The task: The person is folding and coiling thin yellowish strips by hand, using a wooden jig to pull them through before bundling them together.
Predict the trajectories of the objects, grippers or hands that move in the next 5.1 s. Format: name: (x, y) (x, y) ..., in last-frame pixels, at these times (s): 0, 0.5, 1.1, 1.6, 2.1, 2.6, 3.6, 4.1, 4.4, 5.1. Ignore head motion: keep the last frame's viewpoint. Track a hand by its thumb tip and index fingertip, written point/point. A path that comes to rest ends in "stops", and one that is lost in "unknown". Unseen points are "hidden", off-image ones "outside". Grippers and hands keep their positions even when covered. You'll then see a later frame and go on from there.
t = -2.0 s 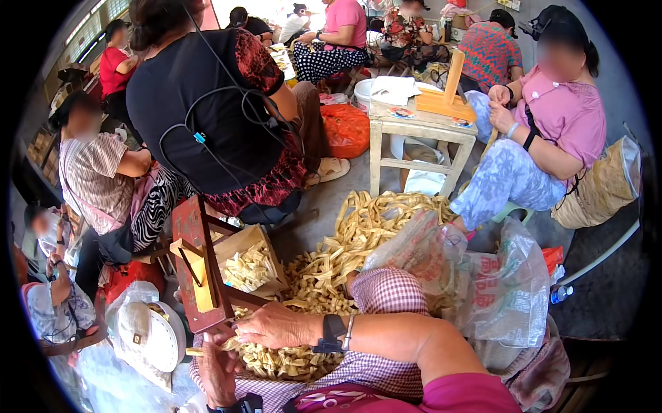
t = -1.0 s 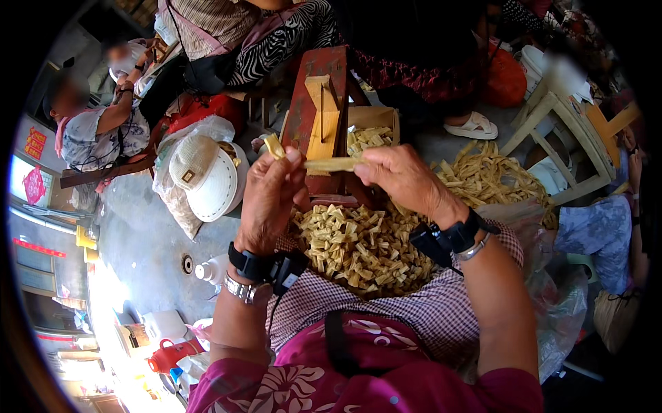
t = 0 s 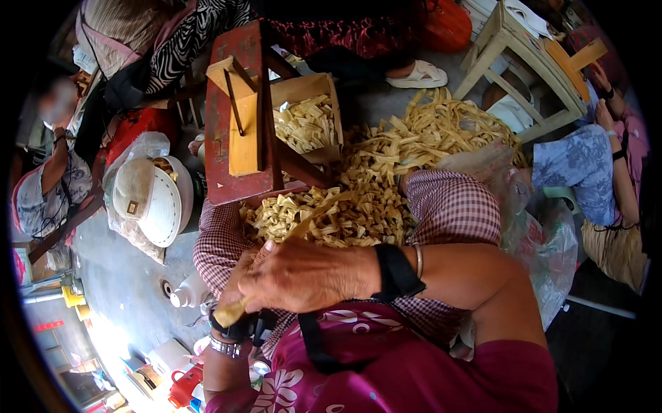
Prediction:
thin yellowish strip: (302, 227) (277, 212) (270, 273) (272, 269) (294, 261) (285, 268) (277, 254) (268, 239) (275, 241) (236, 107)
left hand: (281, 262)/(286, 251) (269, 234)/(278, 236) (248, 264)/(247, 260) (272, 264)/(250, 223) (259, 238)/(274, 208) (251, 229)/(300, 225) (255, 230)/(298, 237) (208, 229)/(263, 209) (253, 234)/(264, 234) (201, 110)/(212, 111)
right hand: (261, 305)/(268, 299) (256, 276)/(267, 269) (264, 264)/(277, 258) (267, 249)/(270, 250) (274, 233)/(270, 225) (301, 206)/(298, 209) (299, 245)/(308, 257) (304, 233)/(320, 244) (302, 241)/(320, 244) (279, 90)/(304, 98)

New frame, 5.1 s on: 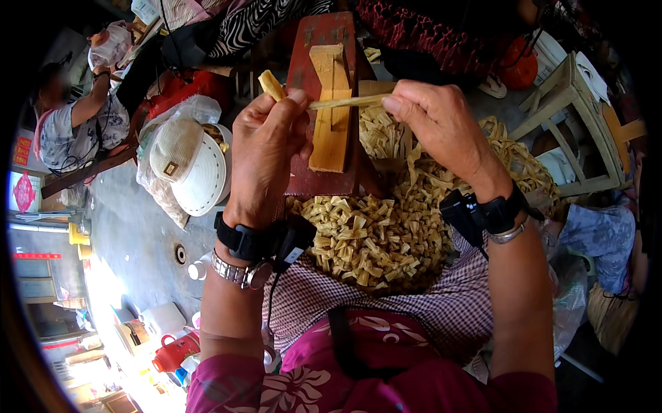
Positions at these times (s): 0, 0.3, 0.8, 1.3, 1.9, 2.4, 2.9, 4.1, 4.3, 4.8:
thin yellowish strip: (336, 102) (356, 116) (304, 262) (303, 322) (326, 239) (327, 272) (344, 264) (329, 235) (338, 240) (330, 170)
left hand: (297, 94)/(306, 98) (297, 112)/(302, 122) (336, 263)/(340, 253) (335, 229)/(353, 236) (318, 244)/(312, 242) (303, 258)/(304, 243) (322, 243)/(346, 226) (300, 225)/(333, 216) (317, 234)/(331, 230) (296, 162)/(305, 161)
right hand: (388, 99)/(404, 113) (380, 120)/(400, 130) (338, 257)/(341, 250) (321, 326)/(331, 316) (336, 250)/(341, 244) (339, 253)/(341, 254) (352, 237)/(352, 226) (361, 244)/(376, 244) (361, 247)/(375, 245) (366, 174)/(388, 176)

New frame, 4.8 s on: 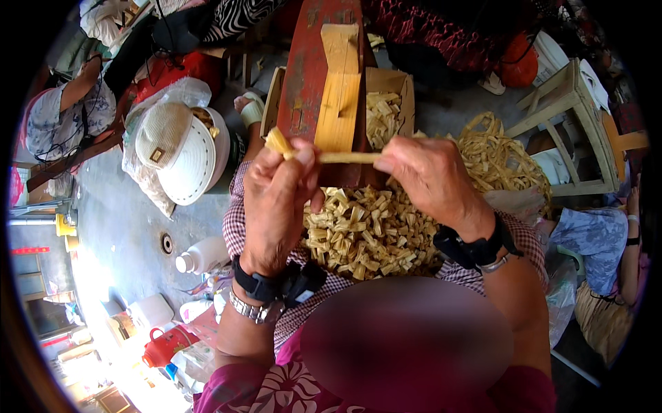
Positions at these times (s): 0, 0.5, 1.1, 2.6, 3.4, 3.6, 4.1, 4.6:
thin yellowish strip: (339, 158) (347, 90) (351, 231) (325, 256) (352, 253) (336, 239) (333, 232) (328, 243)
left hand: (303, 147)/(312, 146) (321, 73)/(327, 79) (333, 224)/(350, 239) (313, 255)/(324, 232) (315, 236)/(362, 224) (279, 219)/(325, 216) (317, 224)/(334, 224) (299, 235)/(301, 229)
right hand: (377, 164)/(400, 167) (386, 97)/(396, 100) (316, 290)/(320, 285) (333, 253)/(336, 240) (375, 223)/(349, 207) (389, 207)/(375, 205) (355, 236)/(356, 227) (357, 251)/(369, 247)

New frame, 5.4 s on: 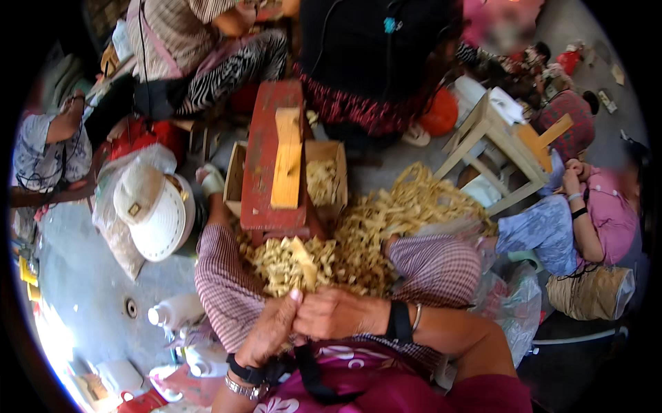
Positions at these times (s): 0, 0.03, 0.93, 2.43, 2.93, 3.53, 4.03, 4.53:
thin yellowish strip: (304, 266) (303, 269) (297, 336) (295, 299) (300, 303) (315, 297) (323, 305) (332, 301)
left hand: (289, 288)/(310, 299) (289, 290)/(312, 306) (293, 337)/(315, 316) (299, 302)/(300, 297) (305, 311)/(305, 300) (312, 310)/(312, 297) (316, 314)/(322, 303) (318, 322)/(321, 294)
right hand: (306, 324)/(310, 321) (303, 328)/(307, 325) (318, 312)/(304, 300) (307, 304)/(311, 300) (312, 310)/(310, 297) (325, 298)/(322, 288) (328, 291)/(323, 299) (353, 276)/(341, 282)

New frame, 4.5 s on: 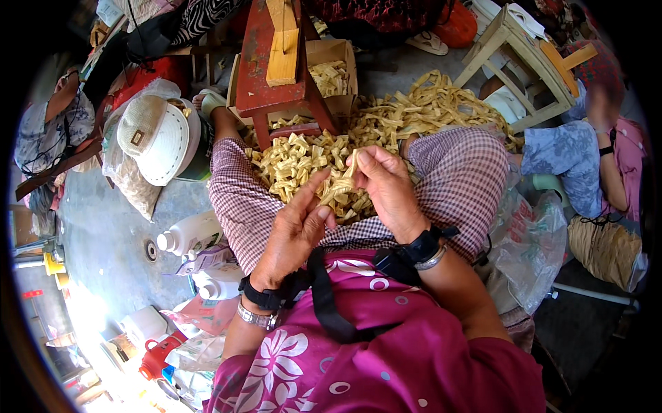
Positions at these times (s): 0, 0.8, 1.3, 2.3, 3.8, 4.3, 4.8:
thin yellowish strip: (341, 184) (341, 192) (341, 198) (298, 44) (286, 54) (295, 40) (319, 43)
left hand: (326, 210)/(329, 177) (326, 209)/(322, 175) (317, 214)/(322, 208) (276, 50)/(272, 50) (286, 57)/(277, 43) (279, 45)/(276, 44) (265, 47)/(265, 47)
right hand: (364, 153)/(351, 162) (331, 191)/(329, 197) (348, 183)/(348, 184) (314, 36)/(316, 38) (302, 41)/(304, 47) (319, 33)/(318, 39) (340, 52)/(337, 53)

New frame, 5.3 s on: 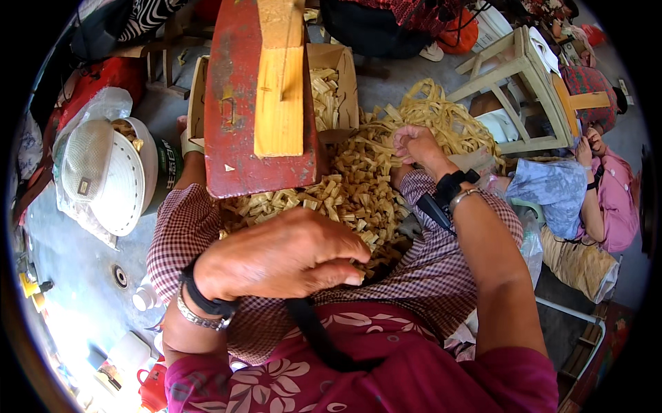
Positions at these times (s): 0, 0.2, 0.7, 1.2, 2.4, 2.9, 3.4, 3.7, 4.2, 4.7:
thin yellowish strip: hidden hidden hidden (337, 214) (436, 253) (488, 222) (392, 269) (406, 253) (387, 275) (375, 280)
left hand: (358, 282)/(361, 262) (349, 265)/(346, 251) (295, 233)/(298, 228) (321, 219)/(313, 216) (360, 296)/(371, 274) (359, 232)/(355, 217) (358, 209)/(377, 216) (378, 263)/(376, 268) (374, 279)/(392, 279) (364, 261)/(369, 247)
right hand: (398, 135)/(392, 137) (396, 141)/(391, 142) (368, 175)/(365, 171) (347, 214)/(346, 210) (522, 194)/(500, 185) (593, 191)/(585, 178) (438, 249)/(409, 258) (428, 244)/(411, 232) (397, 252)/(370, 259) (397, 280)/(382, 254)

